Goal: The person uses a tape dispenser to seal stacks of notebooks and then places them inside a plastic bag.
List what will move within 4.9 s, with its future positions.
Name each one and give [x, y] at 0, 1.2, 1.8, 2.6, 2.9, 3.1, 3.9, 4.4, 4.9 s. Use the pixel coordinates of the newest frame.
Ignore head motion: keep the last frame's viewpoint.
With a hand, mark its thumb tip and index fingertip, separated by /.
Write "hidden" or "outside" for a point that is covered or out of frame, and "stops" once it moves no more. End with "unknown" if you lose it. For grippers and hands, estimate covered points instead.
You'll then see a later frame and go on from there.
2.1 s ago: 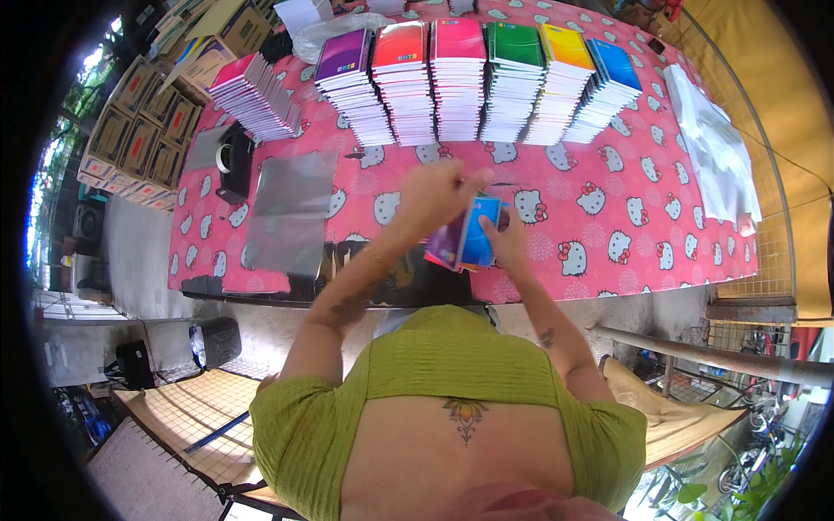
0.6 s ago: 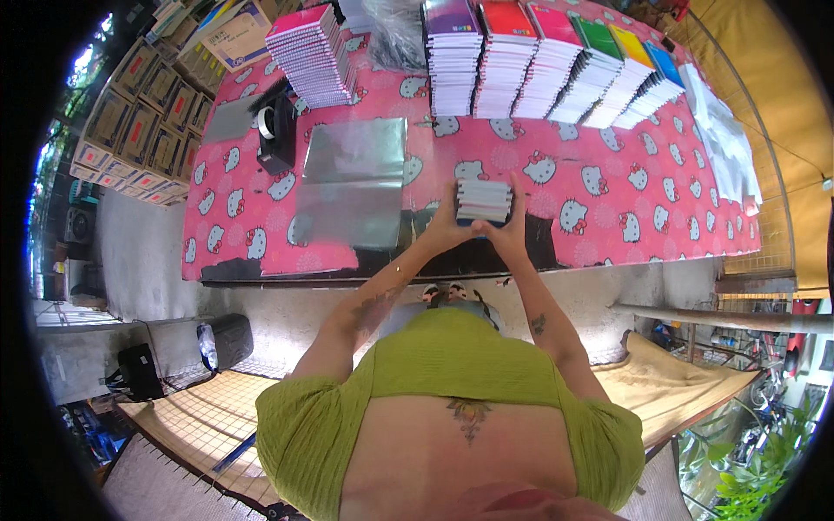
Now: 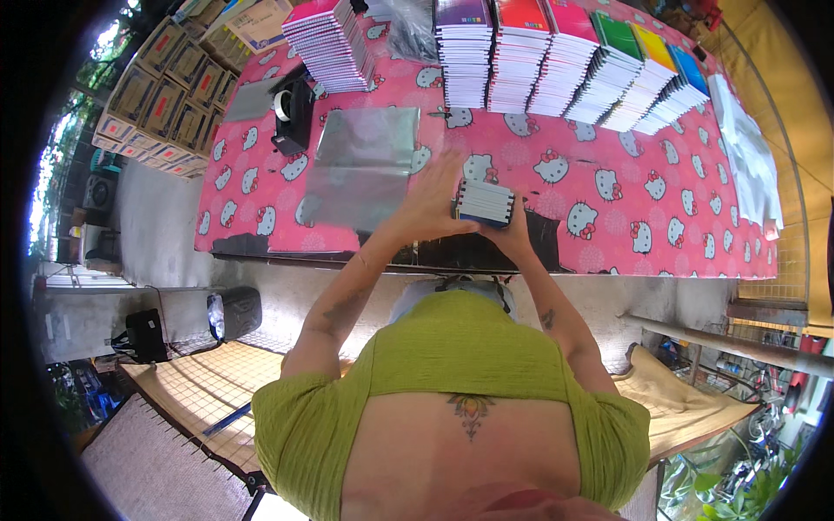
bundle of small spiral notebooks: [485, 204] [372, 162] [362, 164] [357, 164] [357, 164] [357, 162] [365, 161] stops
clear plastic wrapping sheet: [361, 167] [361, 167] [361, 167] [347, 178] [342, 165] [347, 157] [362, 148] [354, 149] [354, 162]
left hand: [480, 226]/[471, 166] [363, 144]/[350, 167] [346, 150]/[337, 163] [323, 201]/[324, 196] [323, 173]/[323, 169] [326, 161]/[329, 162] [377, 122]/[375, 117] [362, 131]/[367, 113] [358, 169]/[360, 163]
right hand: [472, 226]/[495, 190] [406, 195]/[408, 147] [384, 163]/[397, 157] [390, 210]/[390, 203] [391, 161]/[395, 152] [354, 199]/[351, 173] [353, 205]/[347, 174] [354, 199]/[345, 170] [358, 191]/[357, 170]

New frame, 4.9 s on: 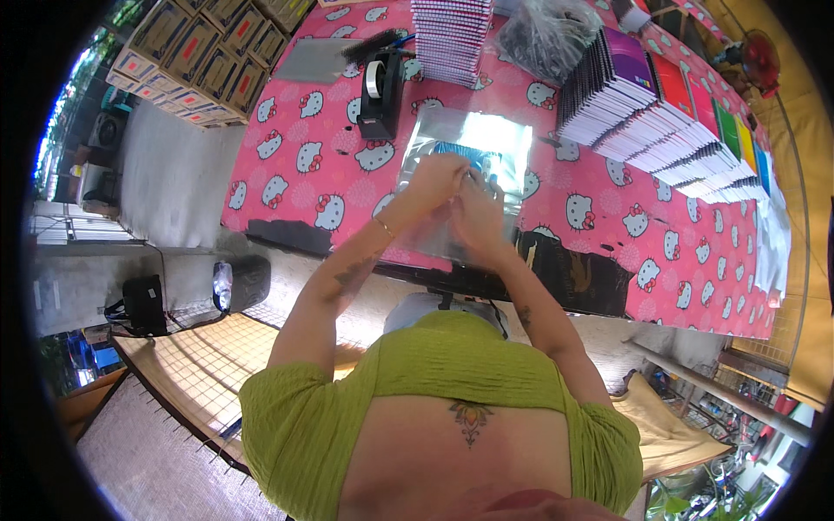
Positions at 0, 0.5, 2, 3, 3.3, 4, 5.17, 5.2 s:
bundle of small spiral notebooks: [464, 168] [464, 170] [457, 169] [462, 186] [462, 190] [450, 190] [457, 193] [457, 193]
clear plastic wrapping sheet: [468, 171] [467, 170] [461, 172] [462, 181] [462, 182] [448, 184] [460, 185] [460, 185]
left hand: [462, 175]/[464, 169] [462, 179]/[468, 167] [469, 162]/[448, 166] [446, 195]/[441, 155] [407, 163]/[399, 133] [373, 127]/[375, 128] [479, 168]/[489, 150] [479, 167]/[488, 145]
right hand: [458, 200]/[460, 176] [498, 185]/[514, 152] [470, 200]/[476, 178] [480, 203]/[490, 160] [475, 194]/[484, 160] [437, 177]/[444, 155] [473, 211]/[468, 185] [472, 210]/[468, 185]

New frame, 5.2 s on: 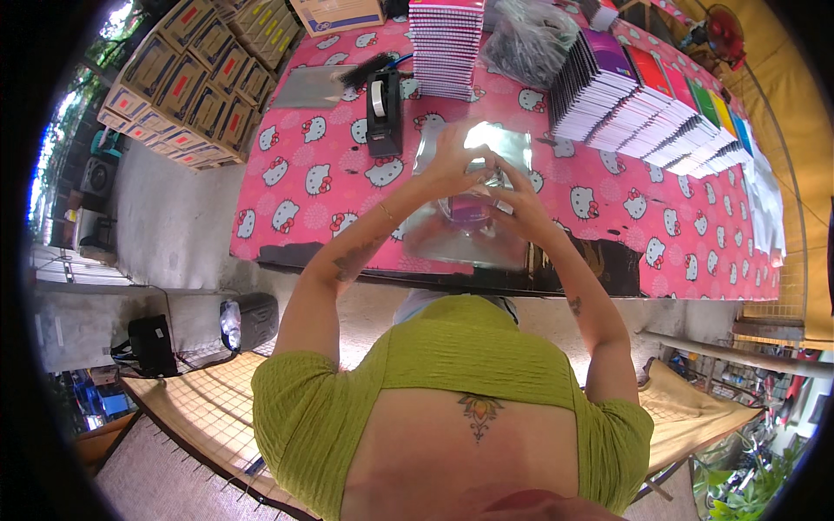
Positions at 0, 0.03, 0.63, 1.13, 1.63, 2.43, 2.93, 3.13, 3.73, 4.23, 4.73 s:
left hand: [488, 172]/[496, 154] [488, 171]/[494, 148] [468, 170]/[474, 155] [467, 198]/[470, 177] [475, 168]/[465, 165] [463, 157]/[457, 149] [374, 124]/[375, 124] [373, 143]/[375, 144] [468, 167]/[464, 165] [465, 139]/[463, 123] [471, 164]/[466, 164]
right hand: [487, 213]/[480, 189] [486, 212]/[480, 189] [484, 169]/[478, 155] [486, 199]/[487, 179] [480, 177]/[487, 158] [483, 173]/[488, 151] [483, 171]/[490, 149] [482, 171]/[488, 149] [481, 173]/[491, 150] [490, 172]/[495, 158] [483, 181]/[487, 172]

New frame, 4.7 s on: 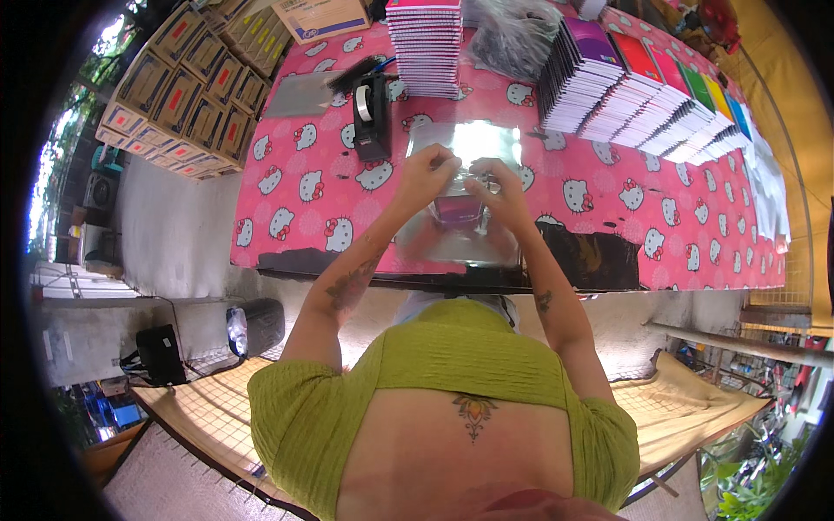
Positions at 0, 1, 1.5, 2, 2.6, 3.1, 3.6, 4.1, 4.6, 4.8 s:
bundle of small spiral notebooks: [457, 201] [459, 199] [468, 202] [470, 195] [477, 191] [469, 200] [463, 207] [457, 210] [473, 204] [477, 205]
clear plastic wrapping sheet: [459, 191] [462, 189] [471, 191] [473, 189] [476, 186] [468, 193] [460, 199] [454, 201] [476, 192] [479, 193]
left hand: [457, 163]/[453, 164] [459, 175]/[454, 166] [472, 203]/[461, 158] [480, 194]/[464, 153] [476, 206]/[462, 169] [355, 135]/[348, 134] [365, 149]/[361, 151] [442, 188]/[451, 174] [459, 184]/[466, 179] [467, 182]/[473, 176]
right hand: [469, 180]/[474, 170] [467, 178]/[474, 157] [488, 170]/[485, 155] [478, 222]/[465, 229] [475, 199]/[484, 167] [479, 185]/[479, 164] [449, 204]/[450, 181] [447, 208]/[451, 186] [516, 172]/[516, 145] [501, 215]/[503, 179]

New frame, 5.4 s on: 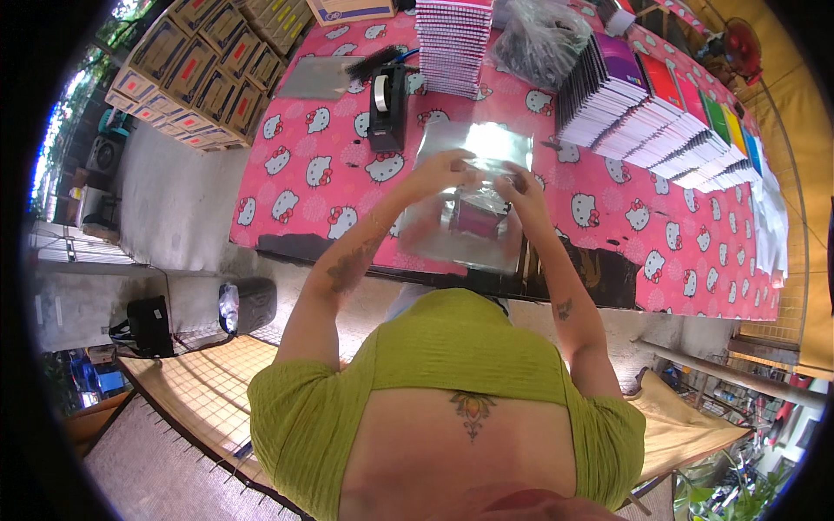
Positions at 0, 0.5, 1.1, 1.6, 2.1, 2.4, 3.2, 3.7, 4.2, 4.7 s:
bundle of small spiral notebooks: [480, 206] [482, 211] [483, 208] [483, 201] [485, 206] [482, 205] [300, 133] [292, 121] stops
clear plastic wrapping sheet: [482, 193] [484, 200] [484, 199] [484, 193] [487, 198] [483, 196] [300, 133] [292, 121] stops
left hand: [479, 175]/[479, 154] [473, 212]/[484, 190] [478, 177]/[472, 161] [378, 131]/[380, 133] [482, 184]/[479, 172] [479, 175]/[485, 178] [303, 137]/[297, 145] [336, 181]/[328, 177] [208, 298]/[208, 296] [153, 331]/[155, 330]
right hand: [501, 183]/[501, 170] [491, 218]/[493, 185] [498, 194]/[506, 169] [499, 193]/[506, 171] [499, 193]/[507, 169] [497, 194]/[510, 163] [468, 212]/[473, 196] [443, 220]/[440, 230] [258, 246]/[257, 246] [160, 301]/[161, 299]

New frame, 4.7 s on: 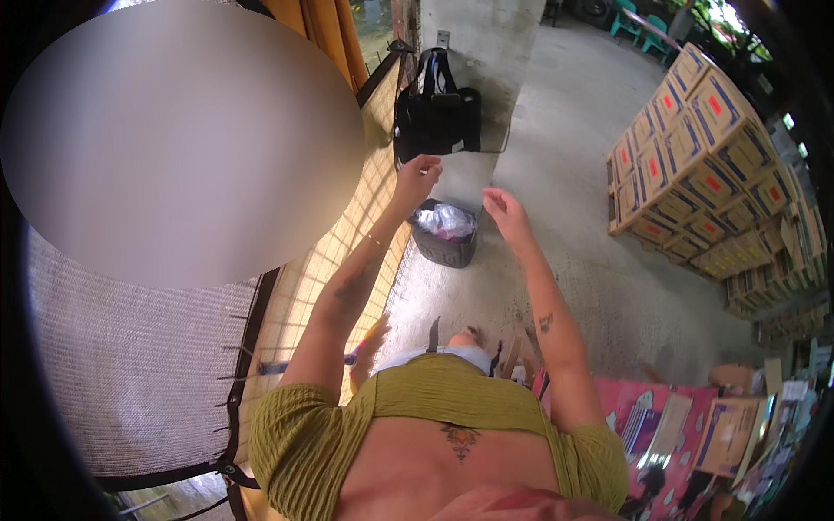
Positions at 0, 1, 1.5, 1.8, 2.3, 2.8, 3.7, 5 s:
black tote bag: [438, 124] [440, 110] [439, 141] [444, 142] [442, 146] [438, 143] [442, 141] [454, 135]
left hand: [437, 167]/[436, 163] [413, 88]/[419, 90] [427, 156]/[432, 157] [412, 137]/[407, 131] [451, 171]/[444, 161] [441, 137]/[426, 138] [454, 171]/[452, 170] [442, 142]/[436, 140]
right hand: [484, 200]/[484, 194] [433, 73]/[432, 71] [462, 169]/[460, 168] [465, 170]/[463, 169] [463, 180]/[460, 179] [493, 157]/[490, 155] [481, 158]/[478, 157] [472, 150]/[465, 150]

